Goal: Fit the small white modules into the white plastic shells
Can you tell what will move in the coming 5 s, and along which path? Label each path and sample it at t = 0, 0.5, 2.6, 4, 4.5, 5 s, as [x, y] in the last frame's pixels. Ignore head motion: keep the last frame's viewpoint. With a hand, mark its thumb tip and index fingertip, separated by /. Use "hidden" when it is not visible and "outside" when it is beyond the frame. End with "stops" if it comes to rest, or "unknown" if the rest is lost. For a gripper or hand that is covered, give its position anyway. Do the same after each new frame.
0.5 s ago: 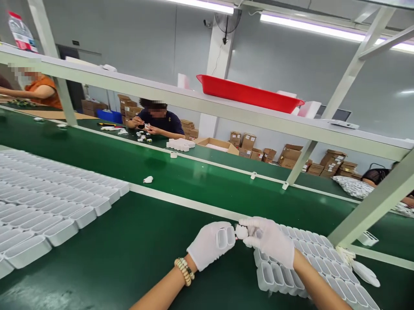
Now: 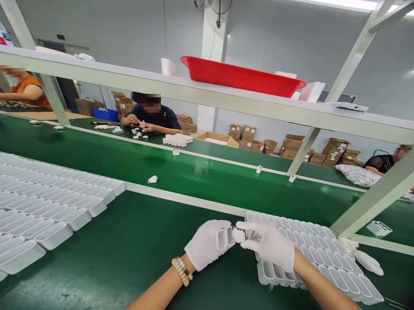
pair of white plastic shells: [226, 239] [227, 239] [235, 263] [230, 244] [233, 245] [235, 251]
small white module: [239, 235] [236, 236] [250, 270] [236, 242] [237, 245] hidden
small white module: [153, 179] [153, 179] [153, 179] [153, 179] [241, 207] [241, 251]
left hand: [235, 238]/[232, 238] [237, 240]/[229, 241] [243, 269]/[246, 248] [236, 253]/[238, 236] [238, 252]/[239, 241] [243, 250]/[237, 256]
right hand: [243, 244]/[232, 232] [240, 244]/[232, 239] [238, 262]/[227, 225] unknown

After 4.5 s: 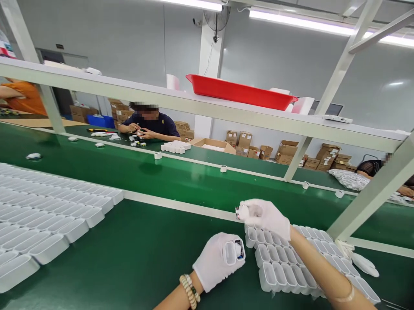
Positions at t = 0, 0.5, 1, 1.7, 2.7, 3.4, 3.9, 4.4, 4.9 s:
pair of white plastic shells: [234, 251] [236, 257] [235, 257] [235, 258] [236, 259] [243, 278] [243, 298] [246, 302] [233, 293]
small white module: [239, 250] hidden hidden hidden hidden hidden hidden [254, 305] [248, 285]
small white module: [242, 212] [243, 255] [240, 256] [239, 257] [239, 258] [245, 279] [245, 296] [239, 301] [235, 303]
left hand: [240, 258]/[240, 247] [244, 255]/[239, 262] [244, 256]/[237, 261] [243, 256]/[235, 262] [241, 259]/[234, 264] [255, 285]/[245, 282] [255, 295]/[255, 282] outside/[251, 288] [247, 304]/[249, 289]
right hand: [240, 223]/[235, 207] [245, 266]/[235, 250] [245, 268]/[234, 249] [242, 269]/[234, 254] [245, 265]/[232, 257] outside/[231, 253] unknown

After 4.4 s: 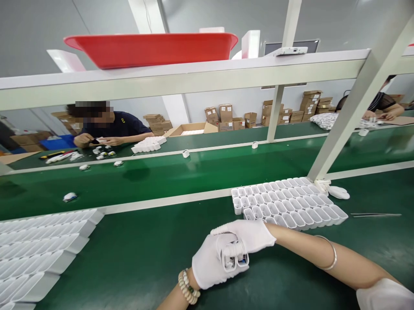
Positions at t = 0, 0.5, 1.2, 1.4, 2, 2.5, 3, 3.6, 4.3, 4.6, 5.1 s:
pair of white plastic shells: [235, 259] [231, 256] [218, 249] [215, 248] [212, 250] [219, 249] [211, 245] [244, 246] [202, 257] [202, 195] [221, 181]
small white module: [242, 259] [236, 245] [229, 230] [229, 227] [228, 228] [229, 229] hidden hidden hidden hidden hidden
small white module: [228, 261] [227, 262] [221, 241] [222, 239] [219, 239] [222, 240] hidden hidden hidden hidden hidden
left hand: [242, 264]/[242, 245] [239, 258]/[241, 247] [221, 230]/[225, 223] [222, 231]/[226, 223] [225, 231]/[229, 222] [222, 232]/[228, 226] [214, 219]/[220, 214] [238, 235]/[236, 238] [247, 240]/[241, 215] [234, 234]/[224, 204] [232, 234]/[227, 207]

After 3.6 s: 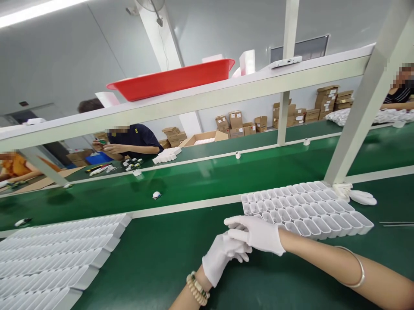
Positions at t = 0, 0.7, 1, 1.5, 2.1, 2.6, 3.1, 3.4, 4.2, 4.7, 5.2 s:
pair of white plastic shells: [235, 244] [207, 256] [208, 200] [226, 188] [230, 192] stops
small white module: [157, 195] [157, 195] [157, 195] [157, 195] [157, 195] [157, 195] [157, 195] [195, 188] [217, 233] [222, 230] [221, 230]
white plastic shell: hidden hidden [247, 210] [247, 210] [242, 210] [235, 216] [231, 219] [236, 217] [232, 223] [231, 227] [231, 228]
white plastic shell: hidden hidden hidden [243, 201] [239, 201] [198, 199] stops
left hand: [247, 241]/[245, 244] [256, 246]/[250, 221] [244, 240]/[234, 210] [242, 240]/[237, 213] [243, 239]/[235, 212] [238, 235]/[231, 210] [230, 231]/[225, 208] [234, 232]/[230, 206] [231, 230]/[232, 213] [232, 229]/[232, 215] [232, 226]/[234, 217]
right hand: [229, 233]/[224, 223] [239, 244]/[231, 227] [228, 189]/[231, 182] [235, 177]/[238, 173] [238, 214]/[228, 195] [231, 223]/[227, 206] [211, 190]/[212, 187] [201, 187]/[202, 185] [238, 230]/[232, 221] [239, 234]/[229, 224] [237, 234]/[233, 229]

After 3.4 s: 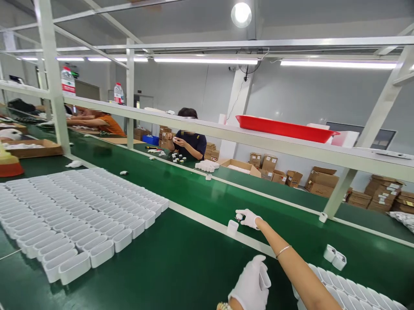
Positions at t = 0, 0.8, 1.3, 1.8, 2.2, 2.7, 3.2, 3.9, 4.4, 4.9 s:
small white module: [239, 216] [301, 296] [299, 294] [297, 293] [297, 296] [293, 296] [292, 305] outside stops
white plastic shell: [265, 277] [263, 284] [262, 289] [262, 290] [263, 292] [264, 294] [264, 306] outside outside outside
left hand: [263, 299]/[263, 258] [266, 293]/[272, 271] [267, 293]/[271, 273] [270, 289]/[274, 278] [272, 288]/[275, 282] [275, 288]/[274, 300] [283, 304]/outside outside outside [266, 304]/[265, 291]
right hand: [236, 216]/[236, 214] [285, 302]/[276, 284] [285, 309]/[272, 285] [282, 308]/[276, 296] outside/[276, 301] outside/[269, 290] outside/[269, 267] outside/[261, 277] outside/[259, 278] outside/[264, 280]

